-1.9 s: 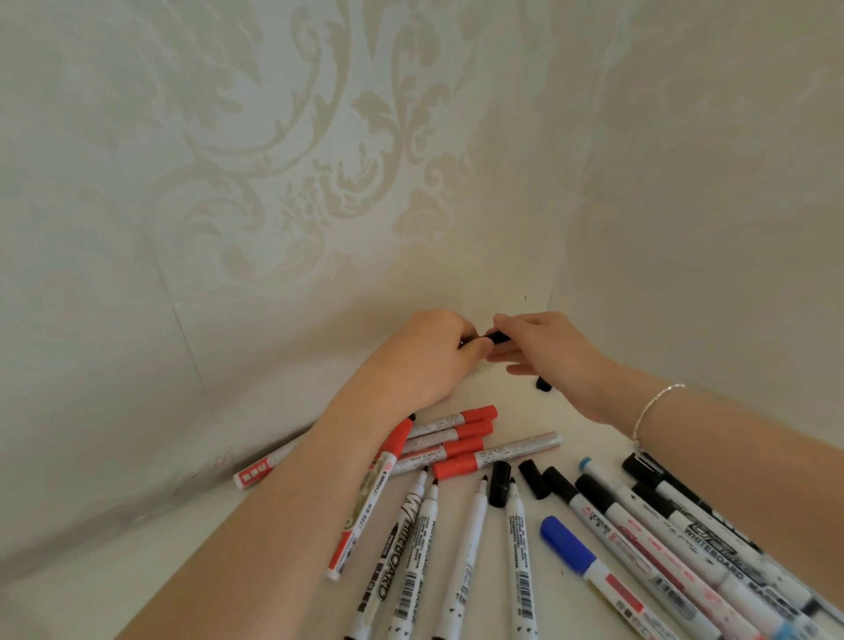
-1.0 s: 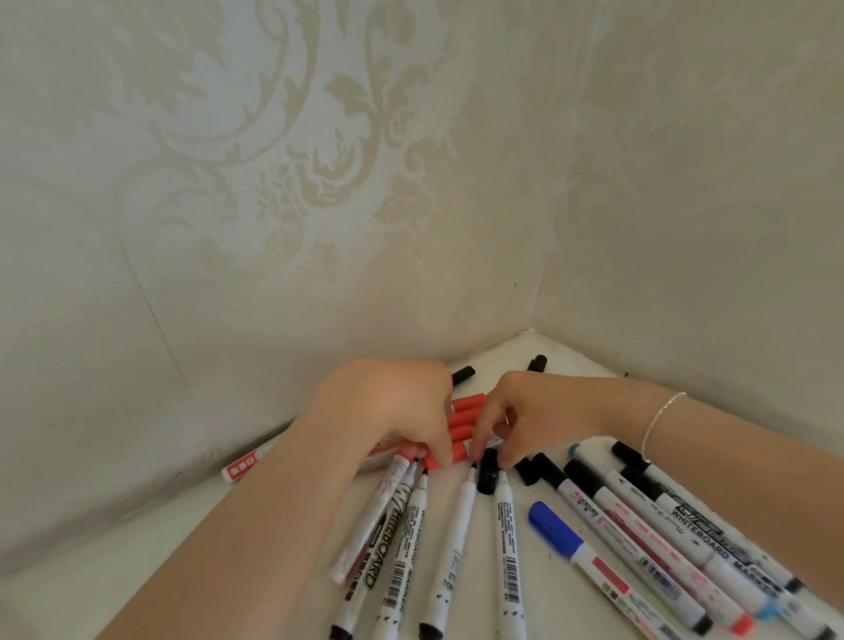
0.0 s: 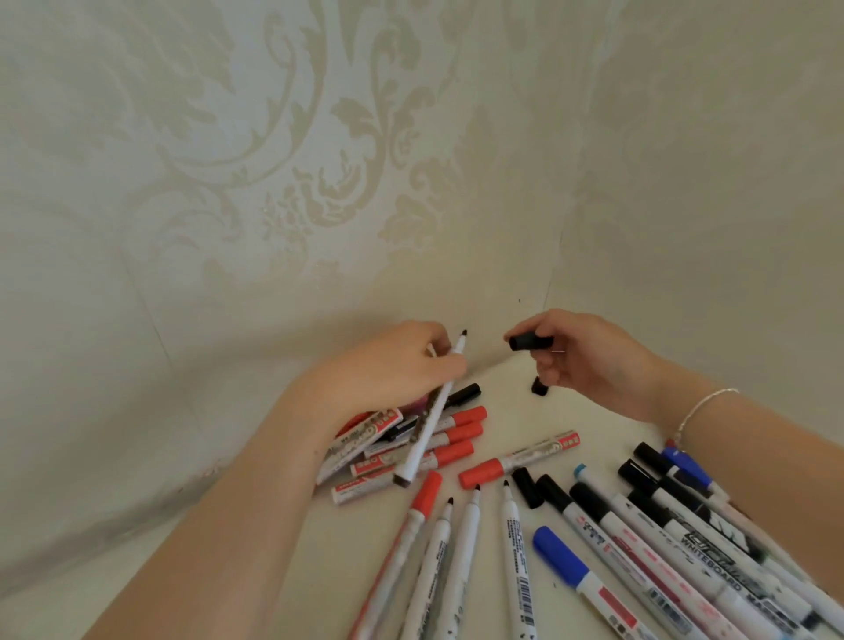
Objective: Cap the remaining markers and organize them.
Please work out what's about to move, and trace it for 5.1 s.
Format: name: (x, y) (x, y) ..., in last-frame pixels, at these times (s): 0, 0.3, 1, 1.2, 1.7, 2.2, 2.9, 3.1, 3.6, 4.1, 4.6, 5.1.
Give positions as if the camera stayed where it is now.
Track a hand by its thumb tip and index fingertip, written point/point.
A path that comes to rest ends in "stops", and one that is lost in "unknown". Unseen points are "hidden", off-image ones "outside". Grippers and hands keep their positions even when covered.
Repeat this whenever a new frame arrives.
white whiteboard marker with bold lettering: (433, 409) (429, 392) (441, 389) (476, 364) (483, 349) (451, 415) (434, 454) stops
white marker with black tip: (430, 574) (430, 574) (430, 574) (430, 574) (430, 574) (430, 574) (430, 574) (468, 633) (484, 468) (488, 353) (482, 352) (459, 397)
black marker cap: (530, 342) (540, 335) (506, 345) (515, 340) (504, 335) (477, 410) (482, 426) stops
black marker cap: (539, 387) (539, 387) (539, 387) (539, 387) (539, 387) (537, 385) (534, 383) (526, 380) (541, 353) (522, 332) (500, 339) (483, 383)
left hand: (466, 356)/(455, 373) (479, 349)/(469, 375) (493, 352)/(483, 373) (500, 344)/(497, 375) (508, 338)/(492, 372) (443, 422)/(440, 412) (487, 473)/(459, 461) (546, 584)/(496, 531) (511, 436)/(481, 445) (486, 347)/(486, 377) (503, 344)/(496, 374) (482, 399)/(448, 412)
right hand: (533, 331)/(506, 346) (530, 327)/(513, 340) (497, 335)/(488, 352) (502, 312)/(493, 350) (497, 306)/(498, 344) (538, 377)/(533, 362) (528, 386)/(525, 375) (521, 383)/(519, 370) (542, 350)/(526, 345) (525, 324)/(509, 314) (499, 333)/(504, 328) (528, 383)/(524, 388)

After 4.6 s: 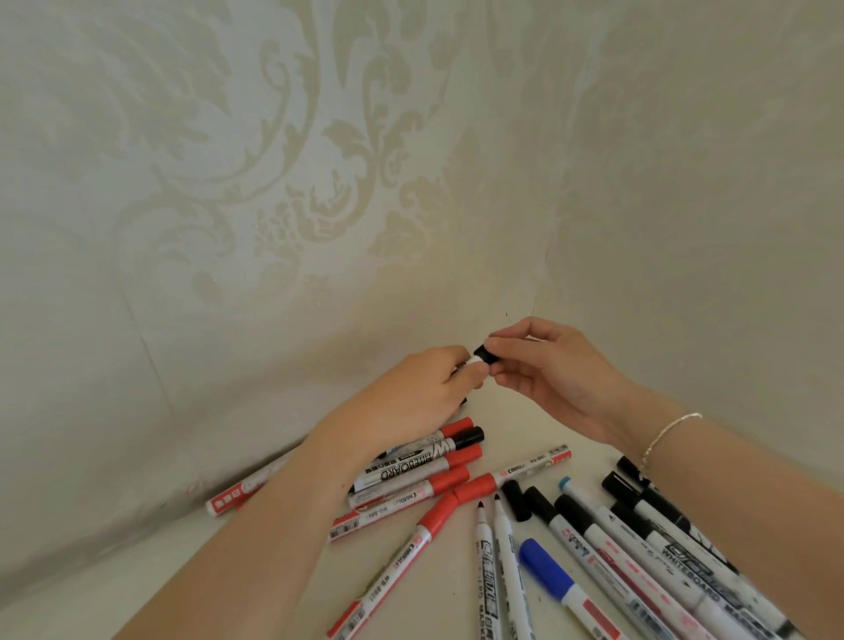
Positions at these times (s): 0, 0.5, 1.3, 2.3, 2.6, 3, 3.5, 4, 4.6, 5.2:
white marker with black tip: (468, 367) (445, 410) (423, 453) stops
white marker with black tip: (488, 573) (488, 573) (486, 590) (405, 426) (406, 427) (401, 430) (439, 357) (455, 333) (511, 321) (605, 529)
black marker cap: (487, 354) (470, 396) (450, 409) stops
black marker cap: (516, 500) (516, 500) (516, 500) (521, 477) (488, 329) (466, 348) (468, 343) (474, 301) (508, 263) (528, 388)
left hand: (489, 358)/(483, 388) (469, 412)/(436, 425) (497, 551)/(471, 552) (441, 403)/(439, 410) (445, 403)/(445, 410) (448, 404)/(446, 410) (456, 342)/(460, 368) (474, 310)/(492, 325) (497, 290)/(522, 309) (470, 376)/(454, 363)
right hand: (486, 347)/(491, 343) (515, 396)/(511, 402) (505, 473)/(525, 474) (497, 473)/(519, 464) (495, 323)/(483, 315) (473, 342)/(461, 334) (474, 340)/(472, 333) (480, 300)/(473, 301) (508, 243)/(487, 292) (516, 356)/(480, 417)

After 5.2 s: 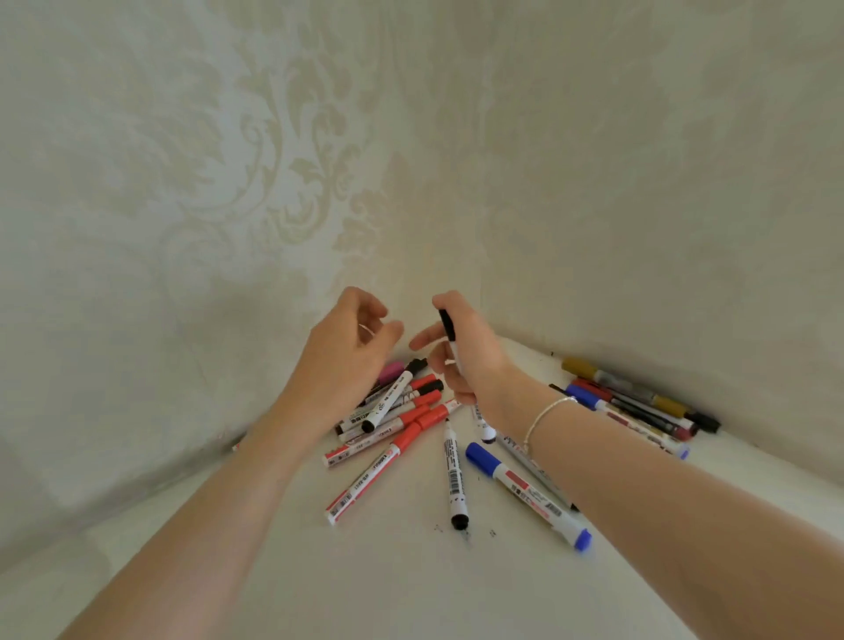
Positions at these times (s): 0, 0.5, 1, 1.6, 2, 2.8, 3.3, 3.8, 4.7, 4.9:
white marker with black tip: (466, 376) (561, 375) (634, 375) (627, 370) (615, 380) (600, 395) (600, 395) (600, 395) (600, 395) hidden
white marker with black tip and barcode: (454, 475) (454, 475) (454, 475) (454, 475) (454, 475) (454, 475) (454, 475) (454, 475) (432, 487) (443, 426)
black marker cap: (447, 325) (520, 346) (576, 362) (581, 338) (564, 360) (548, 372) stops
red-capped white marker: (373, 474) (373, 474) (373, 474) (373, 474) (373, 474) (373, 474) (373, 474) (370, 468) (365, 458) (369, 448)
red-capped white marker: (378, 435) (378, 435) (378, 435) (378, 435) (378, 435) (378, 435) (378, 435) hidden hidden (375, 412)
gold marker: (625, 387) (625, 387) (625, 387) (625, 387) (625, 387) (616, 394) (637, 405) (637, 405) (637, 405) hidden
left hand: (402, 317)/(392, 311) (396, 366)/(409, 369) (487, 414)/(505, 382) (611, 470)/(606, 424) (623, 453)/(605, 396) (611, 443)/(596, 397) (539, 541)/(569, 473) (495, 452)/(491, 385) (394, 454)/(385, 410) (399, 435)/(382, 409)
right hand: (433, 301)/(415, 347) (424, 325)/(436, 378) (588, 369)/(590, 367) (585, 379)/(587, 366) (571, 396)/(575, 383) (566, 373)/(572, 361) (554, 424)/(549, 397) (485, 393)/(484, 381) (421, 452)/(429, 441) (430, 395)/(439, 392)

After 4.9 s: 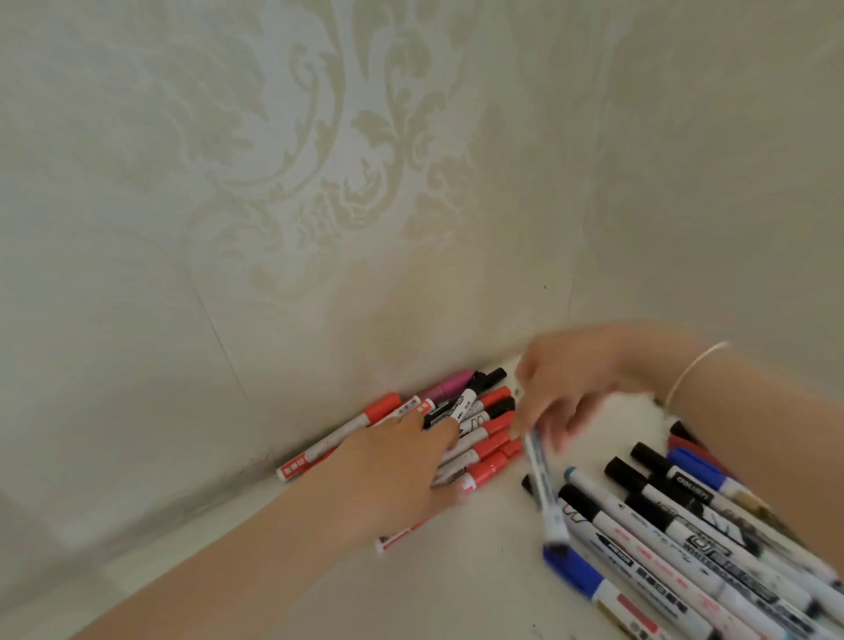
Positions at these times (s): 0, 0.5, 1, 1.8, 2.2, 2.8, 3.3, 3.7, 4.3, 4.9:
white marker with black tip: (460, 406) (484, 441) (502, 421) (532, 417) stops
white marker with black tip and barcode: (543, 486) (577, 337) (534, 354) (526, 351) (522, 300) (519, 295) (523, 297) (526, 297) (520, 295) (515, 297)
black marker cap: (476, 381) (506, 406) (533, 407) (577, 408) stops
black marker cap: hidden (425, 414) (436, 416) (451, 419) (460, 318) (456, 303) (462, 304) (471, 315) (447, 327) (457, 325)
red-capped white marker: (442, 501) (539, 507) stops
red-capped white marker: (455, 465) (481, 518) (516, 481) stops
red-capped white marker: (472, 438) (480, 483) (494, 494) stops
left hand: (476, 478)/(451, 435) (495, 539)/(465, 463) (486, 445)/(467, 451) (454, 411)/(456, 410) (470, 328)/(470, 311) (447, 290)/(460, 285) (454, 297)/(463, 295) (469, 308)/(466, 309) (488, 308)/(473, 334) (485, 301)/(470, 333)
right hand: (520, 433)/(533, 431) (540, 331)/(550, 326) (507, 364)/(505, 345) (501, 365)/(487, 356) (515, 331)/(488, 309) (516, 330)/(489, 308) (516, 327)/(490, 308) (516, 326)/(486, 312) (487, 337)/(475, 327) (486, 335)/(488, 337)

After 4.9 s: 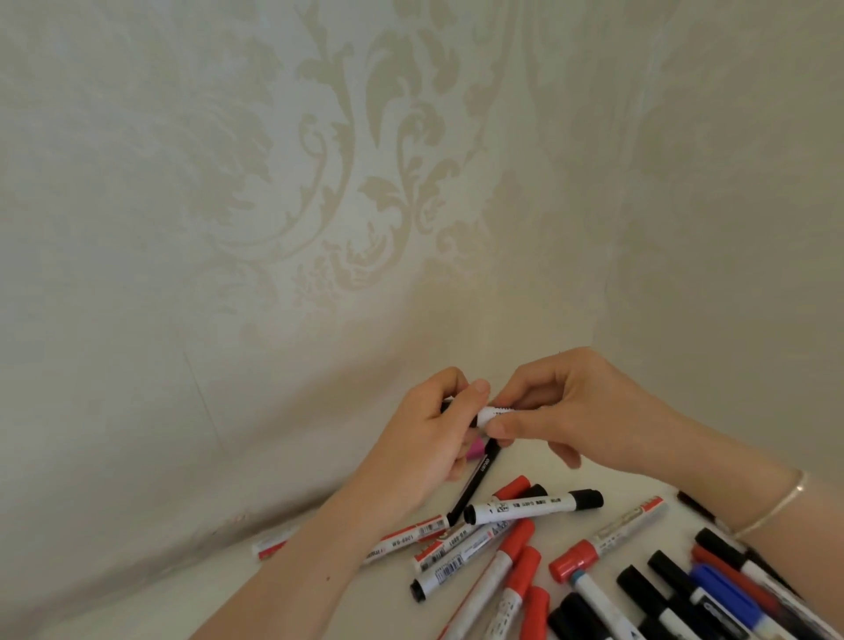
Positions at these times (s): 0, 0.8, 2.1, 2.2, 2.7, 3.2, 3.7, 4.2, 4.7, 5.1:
white marker with black tip and barcode: (504, 417) (539, 457) outside hidden hidden hidden hidden hidden hidden hidden
black marker cap: (452, 406) (474, 406) hidden hidden hidden hidden hidden hidden hidden hidden
left hand: (486, 379)/(466, 416) (497, 427)/(473, 344) (556, 633)/(574, 630) (572, 632)/(585, 595) outside/(600, 628) (578, 632)/(601, 617) (569, 573)/(566, 554) (547, 626)/(550, 581) (551, 639)/(522, 560) (557, 629)/(522, 553)
right hand: (483, 421)/(486, 422) (493, 431)/(453, 372) (696, 587)/(700, 636) (669, 591)/outside (607, 577)/(642, 630) (573, 613)/outside (538, 610)/(598, 630) outside (598, 637)/(607, 552) (572, 602)/(596, 578)

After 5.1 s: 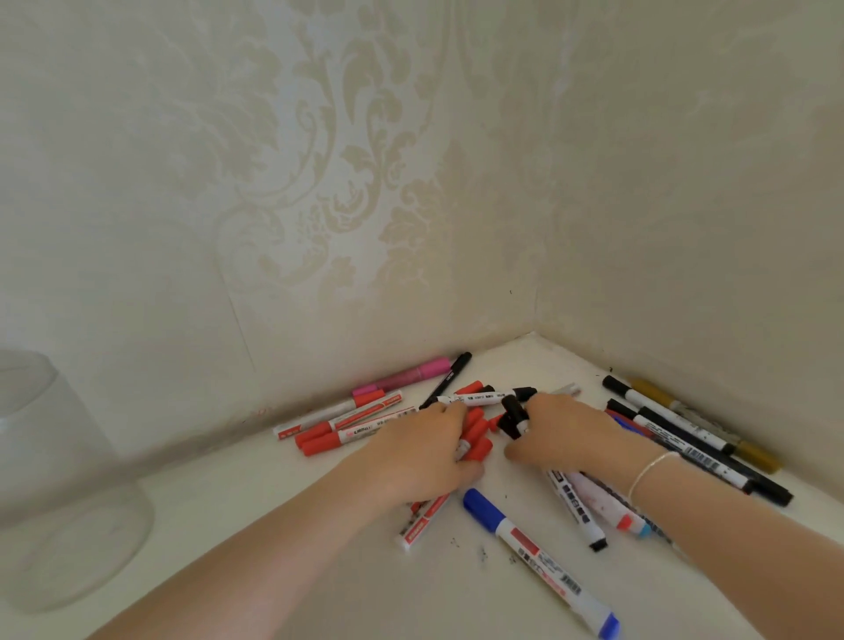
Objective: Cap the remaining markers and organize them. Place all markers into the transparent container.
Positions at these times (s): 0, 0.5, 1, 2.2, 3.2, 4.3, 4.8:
bunch of white markers: (563, 475) (527, 385) (507, 377) (486, 360) (438, 349) (287, 231) outside
left hand: (488, 456)/(468, 419) (537, 372)/(544, 391) (529, 431)/(523, 383) (496, 426)/(510, 380) (433, 396)/(449, 380) (331, 284)/(327, 249) (24, 271)/(10, 266)
right hand: (502, 447)/(521, 433) (494, 336)/(504, 352) (484, 326)/(488, 342) (514, 302)/(474, 270) (421, 307)/(440, 317) (291, 139)/(321, 175) outside

